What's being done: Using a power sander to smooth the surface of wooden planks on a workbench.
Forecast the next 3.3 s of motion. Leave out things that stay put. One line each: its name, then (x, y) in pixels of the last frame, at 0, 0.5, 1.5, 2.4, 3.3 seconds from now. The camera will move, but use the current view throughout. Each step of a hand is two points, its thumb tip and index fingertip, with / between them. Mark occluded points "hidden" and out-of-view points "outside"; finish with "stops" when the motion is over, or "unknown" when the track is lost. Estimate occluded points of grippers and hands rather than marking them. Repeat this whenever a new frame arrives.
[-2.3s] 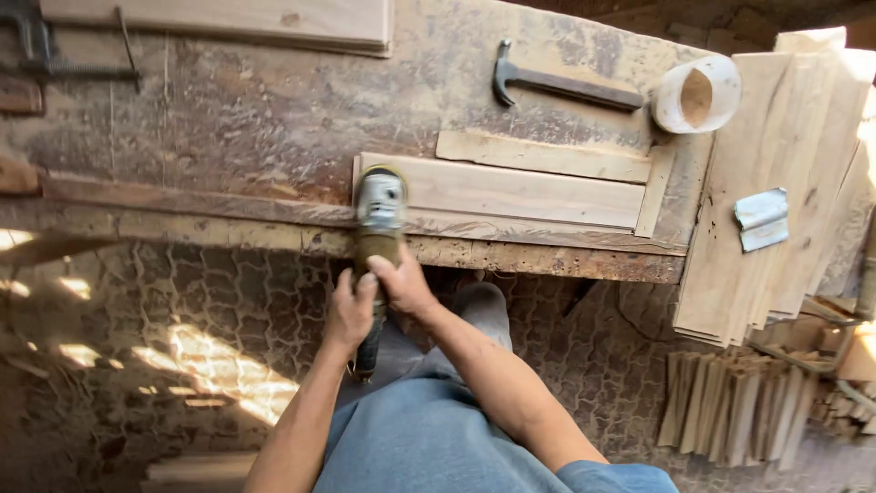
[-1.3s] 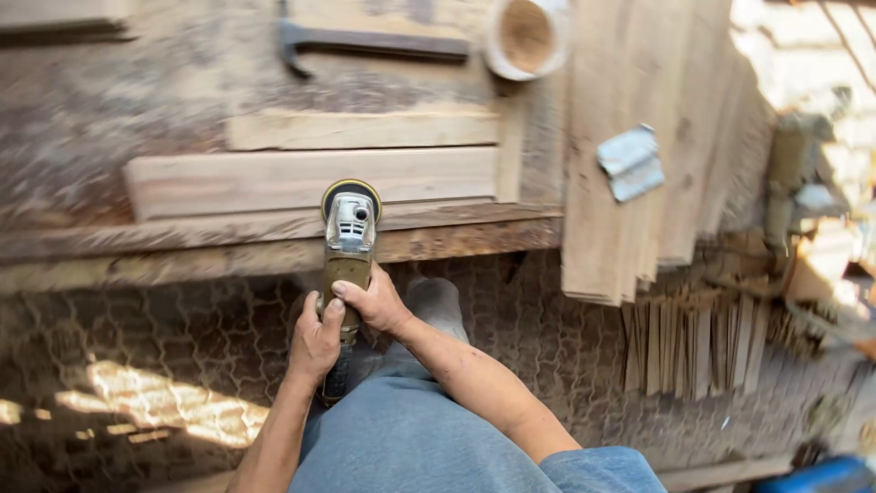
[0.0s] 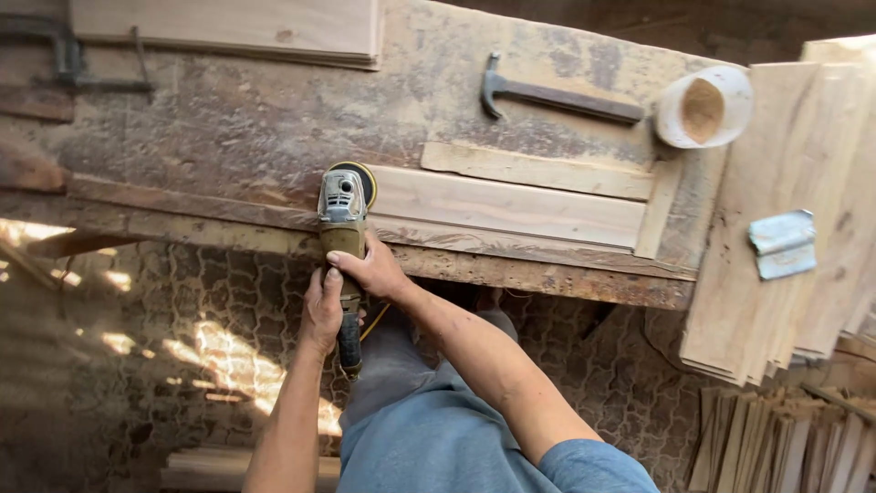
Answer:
angle grinder sander with yellow disc: (344, 244) (519, 249) (325, 238) (215, 310) (21, 344)
light wooden plank: (500, 211) (500, 211) (500, 211) (467, 184) outside
left hand: (351, 262)/(337, 261) (527, 271)/(494, 262) (337, 289)/(321, 272) (251, 326)/(232, 304) (52, 353)/(26, 341)
right hand: (327, 256)/(343, 246) (502, 253)/(502, 244) (308, 265)/(317, 241) (413, 176)/(430, 153) outside

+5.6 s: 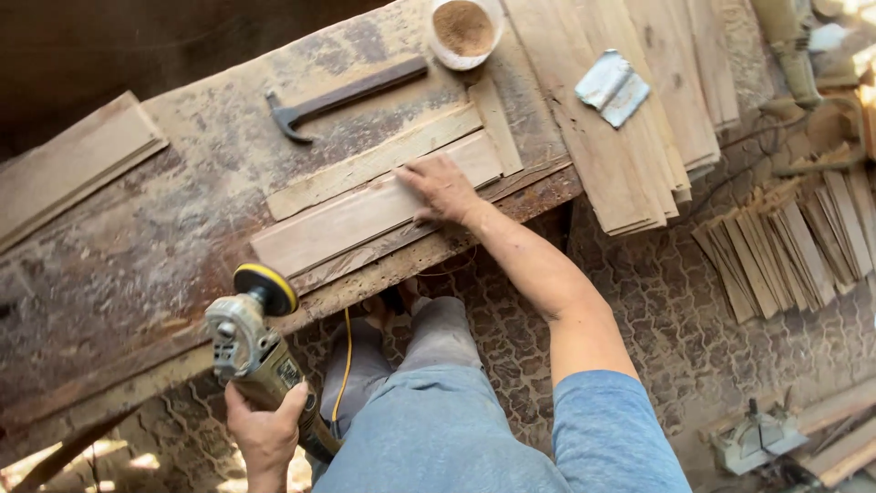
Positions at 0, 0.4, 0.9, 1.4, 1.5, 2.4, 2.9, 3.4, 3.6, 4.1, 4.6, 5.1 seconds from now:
angle grinder sander with yellow disc: (268, 367) (275, 367) (296, 343) (304, 371) (325, 375) (335, 317) (452, 261) (460, 266) (446, 276) (426, 299) (435, 295) (472, 248)
light wooden plank: (376, 208) (385, 210) (380, 222) (380, 230) (375, 233) (380, 244) stops
left hand: (297, 459)/(259, 441) (308, 385)/(271, 367) (322, 363)/(293, 358) (338, 383)/(307, 383) (358, 385)/(327, 384) (368, 323)/(336, 330) (472, 280)/(442, 284) (464, 285)/(457, 292) (457, 292)/(451, 296) (428, 325)/(435, 329) (434, 320)/(437, 323) (471, 269)/(465, 277)
right hand: (414, 222)/(398, 185) (427, 221)/(415, 184) (357, 342)/(354, 317) (474, 222)/(462, 174) (474, 229)/(460, 180) (460, 277)/(454, 251) (437, 260)/(436, 257) (447, 277)/(447, 263) (434, 289)/(434, 272) (424, 314)/(427, 295) (423, 313)/(428, 294) (466, 255)/(461, 250)

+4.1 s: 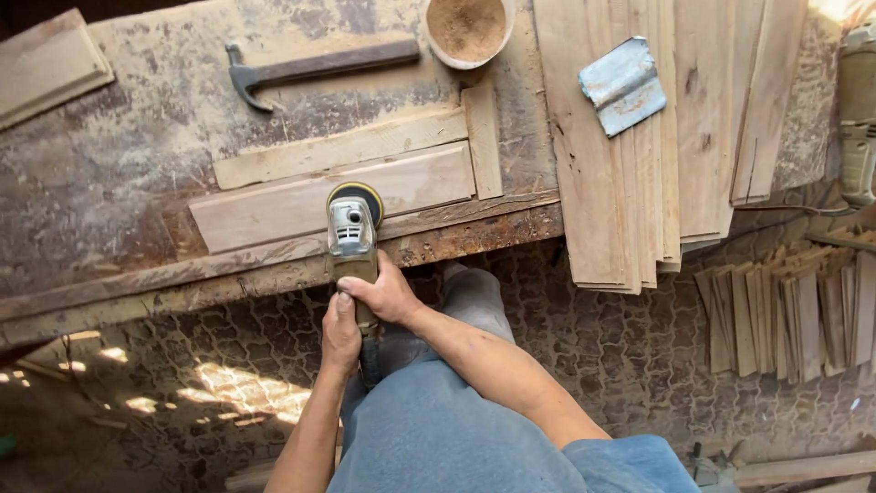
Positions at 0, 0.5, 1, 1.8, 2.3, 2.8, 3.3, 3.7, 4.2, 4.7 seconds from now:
angle grinder sander with yellow disc: (355, 267) (364, 265) (413, 224) (195, 287) (337, 244) (413, 220) (198, 282) (248, 266) (403, 221) (278, 244)
left hand: (347, 295)/(363, 296) (352, 293)/(365, 292) (404, 248)/(404, 252) (183, 314)/(222, 306) (326, 268)/(339, 269) (401, 244)/(396, 247) (167, 307)/(214, 293) (234, 292)/(265, 294) (392, 240)/(396, 252) (269, 277)/(292, 275)
right hand: (340, 285)/(358, 262) (341, 283)/(359, 261) (398, 233)/(402, 224) (179, 304)/(202, 284) (317, 255)/(336, 239) (407, 225)/(407, 219) (188, 295)/(212, 272) (218, 283)/(246, 264) (395, 232)/(392, 218) (265, 259)/(282, 243)

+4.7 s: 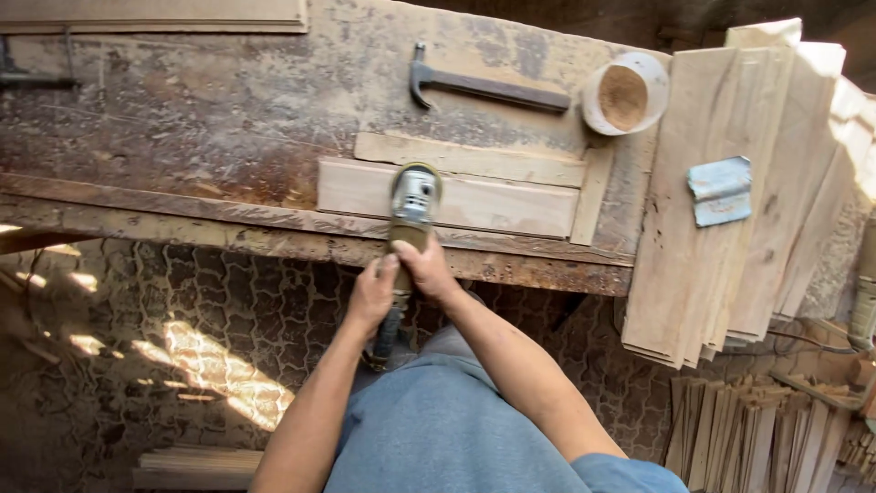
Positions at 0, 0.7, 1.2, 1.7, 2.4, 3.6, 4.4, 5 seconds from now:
angle grinder sander with yellow disc: (408, 233) (480, 259) (454, 259) (318, 269) (514, 274) (375, 280) (470, 274) (428, 256)
left hand: (405, 258)/(403, 264) (468, 277)/(452, 279) (446, 276)/(426, 279) (310, 292)/(330, 291) (506, 288)/(487, 292) (360, 301)/(365, 305) (460, 288)/(446, 297) (424, 277)/(423, 281)
right hand: (392, 242)/(401, 233) (467, 264)/(471, 253) (440, 268)/(445, 257) (303, 284)/(324, 273) (502, 273)/(501, 264) (356, 289)/(375, 277) (455, 278)/(454, 271) (410, 264)/(419, 253)

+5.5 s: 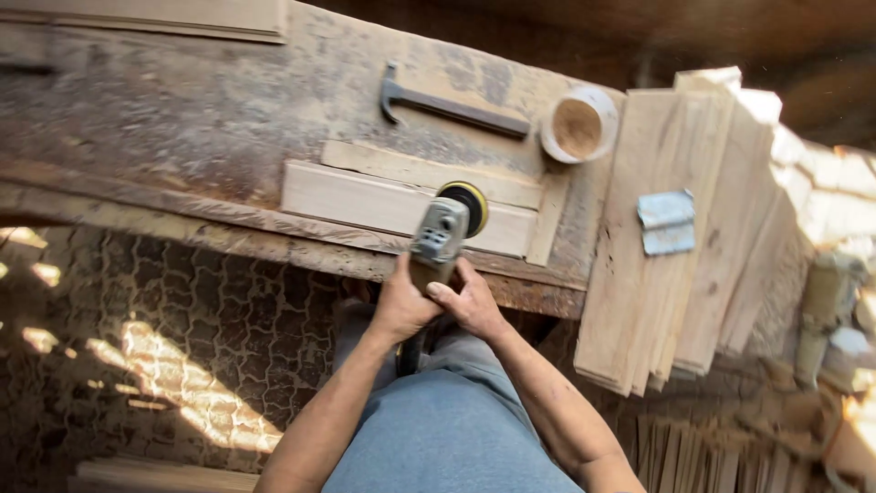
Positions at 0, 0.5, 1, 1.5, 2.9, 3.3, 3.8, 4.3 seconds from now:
angle grinder sander with yellow disc: (433, 257) (252, 365) (157, 355) (94, 356) (204, 284) (315, 310) (256, 332) (223, 362)
light wooden plank: (408, 208) (405, 201) (306, 138) (274, 127) (266, 193) (267, 192) (283, 195) (246, 211)
left hand: (448, 295)/(426, 256) (289, 377)/(260, 352) (194, 366)/(163, 335) (124, 360)/(92, 340) (218, 306)/(206, 293) (315, 341)/(305, 324) (282, 348)/(260, 338) (245, 375)/(227, 372)
right hand: (425, 285)/(435, 265) (286, 194)/(291, 148) (210, 71)/(224, 86) (347, 117)/(370, 114) (360, 229)/(362, 193) (358, 228)/(362, 191) (366, 228)/(383, 224) (284, 242)/(303, 241)

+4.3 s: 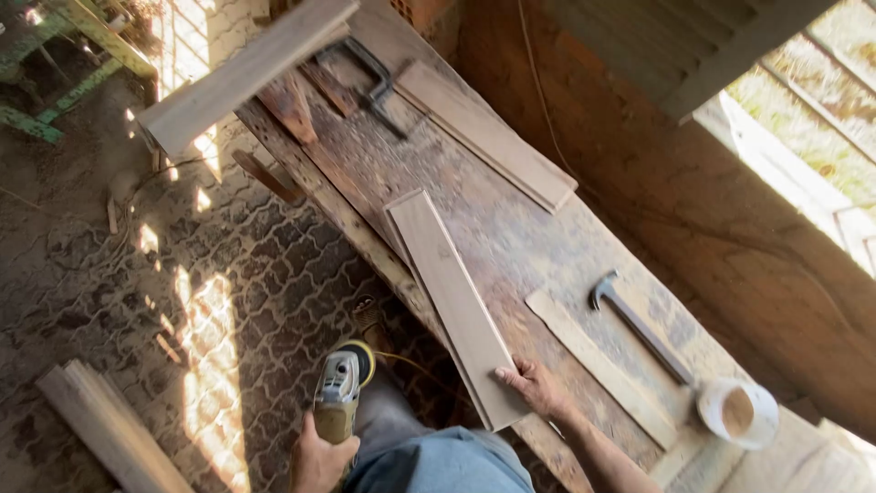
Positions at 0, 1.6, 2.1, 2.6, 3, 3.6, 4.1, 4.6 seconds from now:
angle grinder sander with yellow disc: (337, 408) hidden (249, 296) (293, 314) (392, 307) (445, 301) (499, 383) (567, 446)
light wooden plank: (457, 310) (270, 39) hidden hidden hidden hidden hidden hidden
light wooden plank: (485, 134) (504, 151) (485, 228) (440, 285) (438, 305) stops
right hand: (497, 370)/(496, 373) (506, 179)/(541, 151) (516, 231)/(516, 238) (513, 303)/(516, 278) (472, 357)/(467, 341) (434, 301)/(431, 298) (501, 387)/(496, 376) (570, 446)/(562, 432)

